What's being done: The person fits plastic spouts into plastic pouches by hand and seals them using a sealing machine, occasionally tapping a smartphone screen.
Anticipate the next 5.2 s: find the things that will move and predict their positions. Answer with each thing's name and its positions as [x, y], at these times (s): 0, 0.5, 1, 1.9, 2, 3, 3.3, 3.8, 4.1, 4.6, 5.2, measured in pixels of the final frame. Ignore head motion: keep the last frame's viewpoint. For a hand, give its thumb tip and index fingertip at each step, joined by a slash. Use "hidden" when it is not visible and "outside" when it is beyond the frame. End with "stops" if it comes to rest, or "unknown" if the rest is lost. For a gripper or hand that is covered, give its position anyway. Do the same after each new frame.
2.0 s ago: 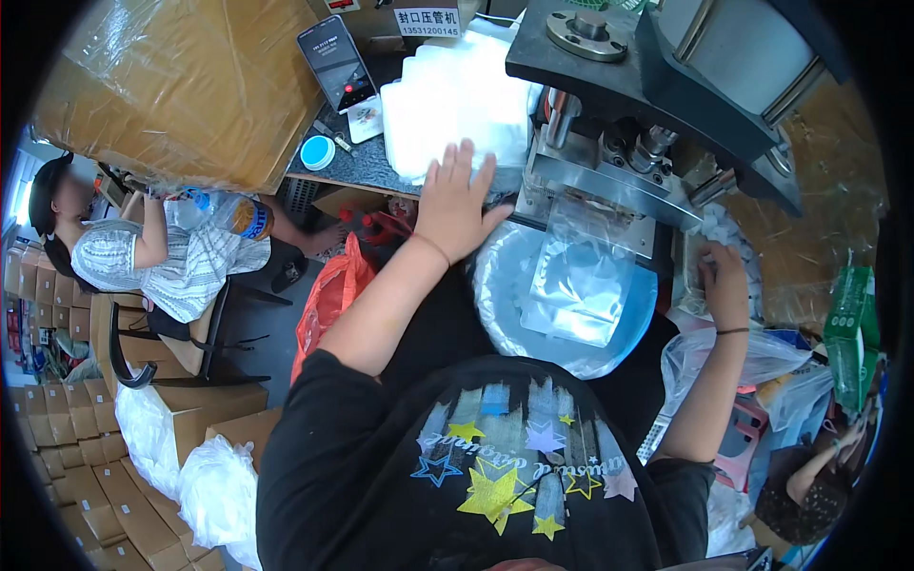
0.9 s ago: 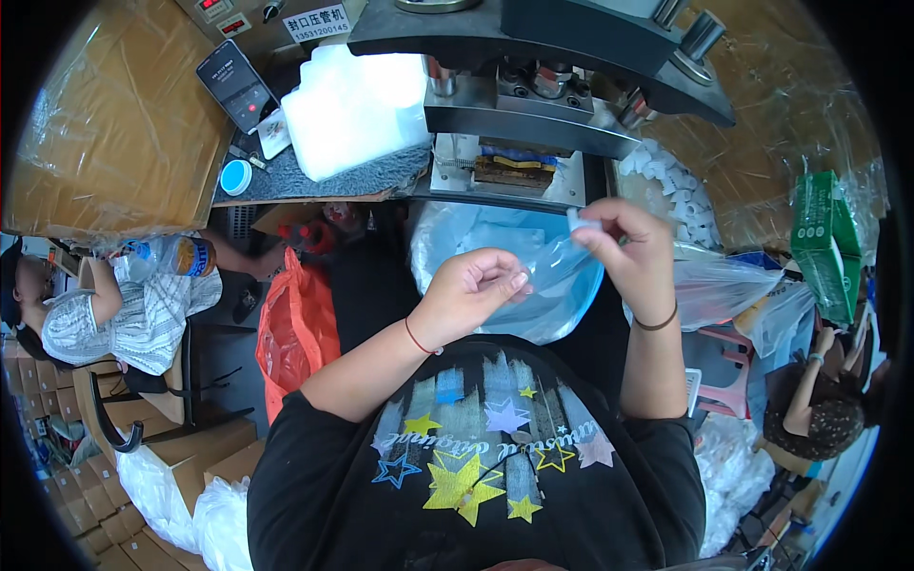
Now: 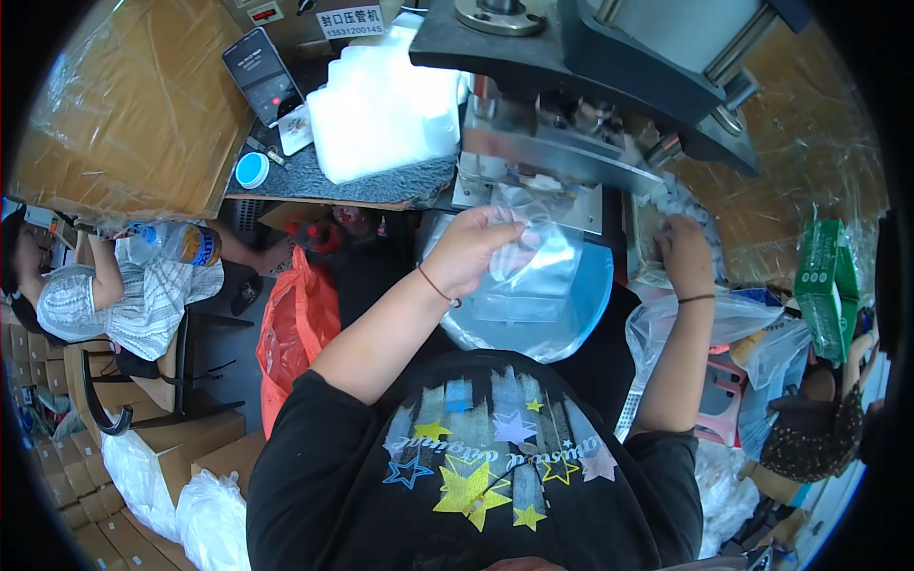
clear plastic pouch: hidden [409, 181] [537, 284] [535, 257] [535, 257] hidden hidden hidden hidden hidden hidden
clear plastic pouch: hidden hidden hidden hidden hidden [541, 294] [536, 261] [537, 253] [537, 253] hidden hidden
clear plastic pouch: hidden hidden hidden hidden hidden hidden hidden [403, 196] [496, 235] [548, 287] [557, 331]
white plastic spout: hidden [696, 238] [566, 235] hidden hidden hidden hidden hidden hidden hidden hidden
white plastic spout: hidden hidden hidden hidden [678, 234] [564, 224] hidden hidden hidden hidden hidden
white plastic spout: hidden hidden hidden hidden hidden hidden hidden [692, 242] [594, 264] [574, 251] [591, 287]
left hand: [521, 228]/[528, 227] [427, 209]/[430, 186] [520, 290]/[522, 292] [451, 177]/[424, 145] [417, 169]/[397, 124] [539, 306]/[548, 306] [526, 247]/[529, 243] [420, 214]/[417, 191] [472, 249]/[474, 245] [531, 301]/[528, 306] [552, 319]/[556, 333]
right hand: [662, 237]/[667, 225] [685, 241]/[693, 229] [579, 240]/[577, 233] [672, 241]/[678, 226] [679, 243]/[680, 225] [657, 239]/[662, 227] [669, 251]/[670, 237] [693, 243]/[691, 235] [608, 257]/[596, 252] [599, 254]/[593, 242] [600, 276]/[597, 272]

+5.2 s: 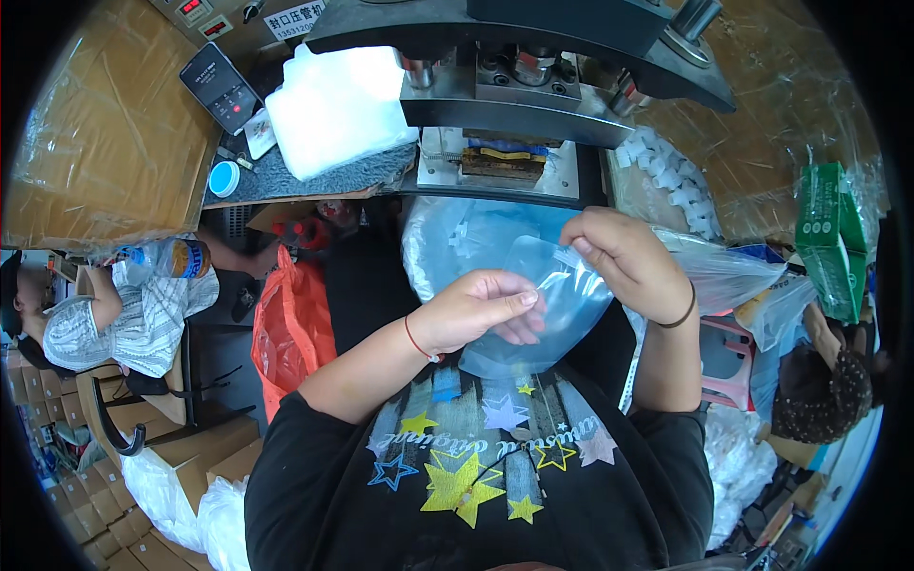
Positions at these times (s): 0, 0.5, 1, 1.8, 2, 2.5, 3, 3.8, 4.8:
clear plastic pouch: [540, 304] [509, 234] [501, 225] hidden hidden hidden hidden hidden hidden
clear plastic pouch: hidden hidden [361, 189] [554, 284] [548, 288] [511, 229] [504, 223] hidden hidden
clear plastic pouch: hidden hidden hidden hidden hidden hidden [374, 176] [536, 293] [504, 238]
white plastic spout: hidden hidden [677, 203] [558, 216] [580, 246] hidden hidden hidden hidden
white plastic spout: hidden hidden hidden hidden hidden hidden [664, 186] [566, 225] hidden
left hand: [531, 292]/[540, 306] [499, 215]/[504, 205] [382, 203]/[376, 175] [530, 294]/[537, 301] [536, 297]/[544, 305] [502, 214]/[509, 206] [377, 196]/[378, 180] [529, 295]/[541, 301] [417, 220]/[425, 220]
right hand: [576, 242]/[573, 238] [644, 196]/[647, 175] [668, 204]/[669, 191] [572, 214]/[575, 213] [576, 238]/[575, 234] [641, 195]/[639, 173] [652, 197]/[652, 182] [628, 195]/[621, 177] [574, 221]/[579, 221]

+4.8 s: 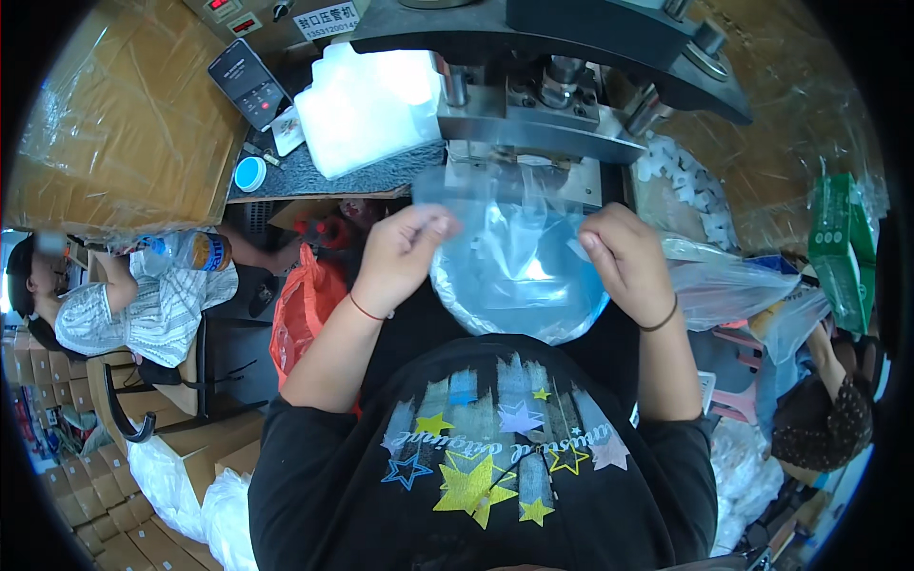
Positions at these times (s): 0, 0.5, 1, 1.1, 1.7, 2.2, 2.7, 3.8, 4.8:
clear plastic pouch: [464, 200] [549, 261] [557, 290] [541, 249] [528, 240] hidden hidden hidden hidden
clear plastic pouch: hidden hidden hidden hidden [396, 176] [535, 268] [540, 256] hidden hidden
clear plastic pouch: hidden hidden hidden hidden hidden hidden hidden [535, 280] [527, 232]
white plastic spout: [580, 247] [615, 219] [578, 221] [548, 176] hidden hidden hidden hidden hidden
white plastic spout: hidden hidden hidden hidden [684, 190] [551, 208] [551, 182] hidden hidden
white plastic spout: hidden hidden hidden hidden hidden hidden hidden [548, 214] [544, 183]
left hand: [443, 223]/[451, 223] [520, 279]/[516, 284] [534, 296]/[545, 293] [523, 261]/[534, 253] [428, 202]/[420, 168] [509, 267]/[513, 267] [531, 260]/[538, 252] [520, 276]/[518, 277] [409, 157]/[384, 116]
right hand: [597, 229]/[601, 229] [617, 207]/[614, 209] [646, 194]/[644, 176] [658, 192]/[656, 172] [683, 198]/[680, 178] [573, 211]/[572, 201] [663, 190]/[666, 171] [568, 222]/[570, 208] [681, 191]/[680, 174]

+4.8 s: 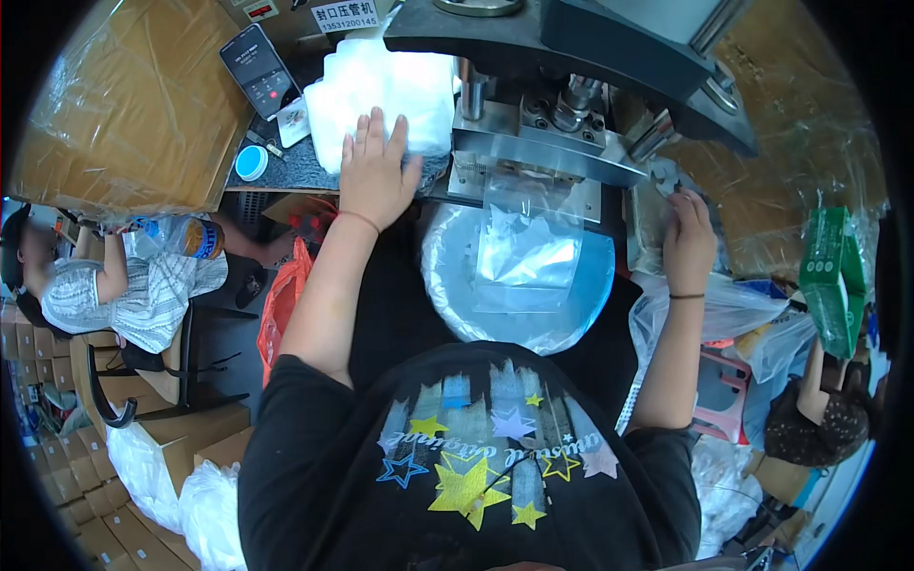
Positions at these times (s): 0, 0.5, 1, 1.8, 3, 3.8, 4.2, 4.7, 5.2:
clear plastic pouch: hidden [499, 236] [555, 314] [531, 245] hidden hidden hidden hidden hidden
clear plastic pouch: hidden hidden hidden hidden [561, 317] [534, 241] hidden hidden hidden
clear plastic pouch: hidden hidden hidden hidden hidden [396, 158] [527, 240] [575, 302] [554, 302]
white plastic spout: hidden [649, 224] [591, 259] hidden hidden hidden hidden hidden hidden
white plastic spout: hidden hidden hidden [671, 208] [602, 267] hidden hidden hidden hidden
white plastic spout: hidden hidden hidden hidden hidden hidden [595, 244] [617, 249] [582, 240]
left hand: [418, 159]/[398, 116] [473, 251]/[474, 247] [535, 312]/[548, 316] [414, 164]/[405, 128] [552, 325]/[562, 329] [429, 195]/[426, 159] [480, 255]/[482, 250] [540, 301]/[549, 309] [540, 296]/[549, 298]
right hand: [679, 214]/[679, 197] [640, 234]/[650, 215] [605, 253]/[596, 243] [669, 214]/[676, 204] [609, 251]/[611, 243] [667, 205]/[675, 195] [592, 251]/[600, 230] [616, 244]/[620, 244] [660, 212]/[663, 195]

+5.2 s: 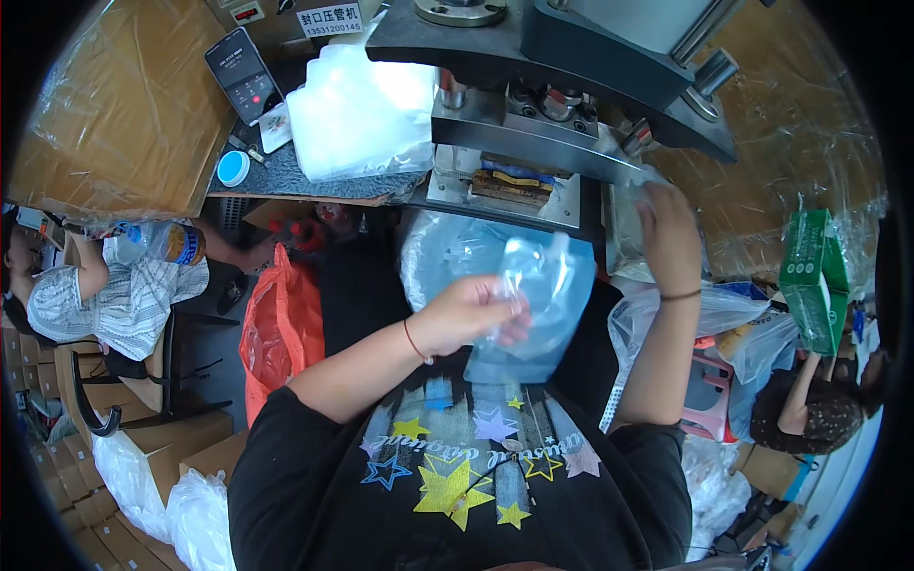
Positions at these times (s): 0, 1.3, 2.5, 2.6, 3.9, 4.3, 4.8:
clear plastic pouch: hidden [508, 299] [507, 253] [507, 253] hidden hidden hidden
left hand: [517, 302]/[527, 303] [498, 301]/[503, 303] [421, 176]/[404, 147] [401, 179]/[388, 145] [498, 239]/[504, 223] [315, 149]/[290, 132] [306, 132]/[288, 123]
right hand: [638, 215]/[641, 199] [552, 244]/[552, 231] [651, 227]/[658, 210] [658, 227]/[665, 210] [632, 222]/[634, 195] [648, 223]/[657, 209] [650, 221]/[661, 214]

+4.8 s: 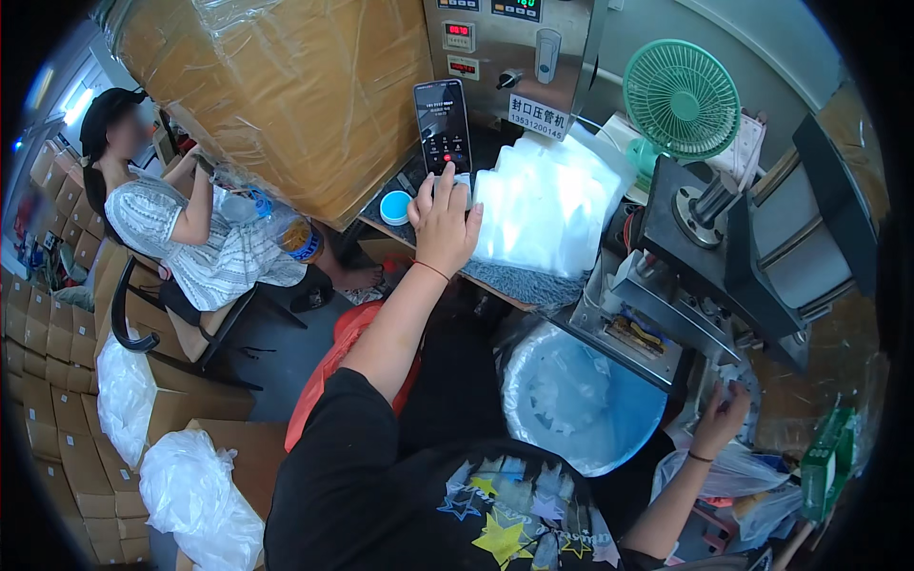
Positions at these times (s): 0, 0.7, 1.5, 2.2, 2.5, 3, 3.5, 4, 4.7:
clear plastic pouch: hidden hidden [527, 283] [617, 452] [605, 457] [618, 384] [606, 384] hidden hidden
clear plastic pouch: hidden hidden hidden hidden hidden hidden [541, 307] [619, 417] [622, 447]
white plastic spout: hidden hidden hidden hidden hidden hidden [731, 400] [681, 386] [662, 422]
left hand: [478, 210]/[463, 192] [482, 206]/[461, 188] [543, 319]/[545, 291] [604, 438]/[605, 447] [603, 449]/[605, 454] [615, 359]/[617, 363] [532, 325]/[536, 314] [596, 418]/[591, 422] [608, 448]/[610, 454]
right hand: [721, 387]/[732, 383] [720, 387]/[730, 383] [725, 395]/[736, 381] [667, 415]/[665, 408] [657, 419]/[652, 411] [711, 386]/[718, 375] [725, 398]/[730, 388] [673, 394]/[678, 383] [671, 419]/[667, 409]

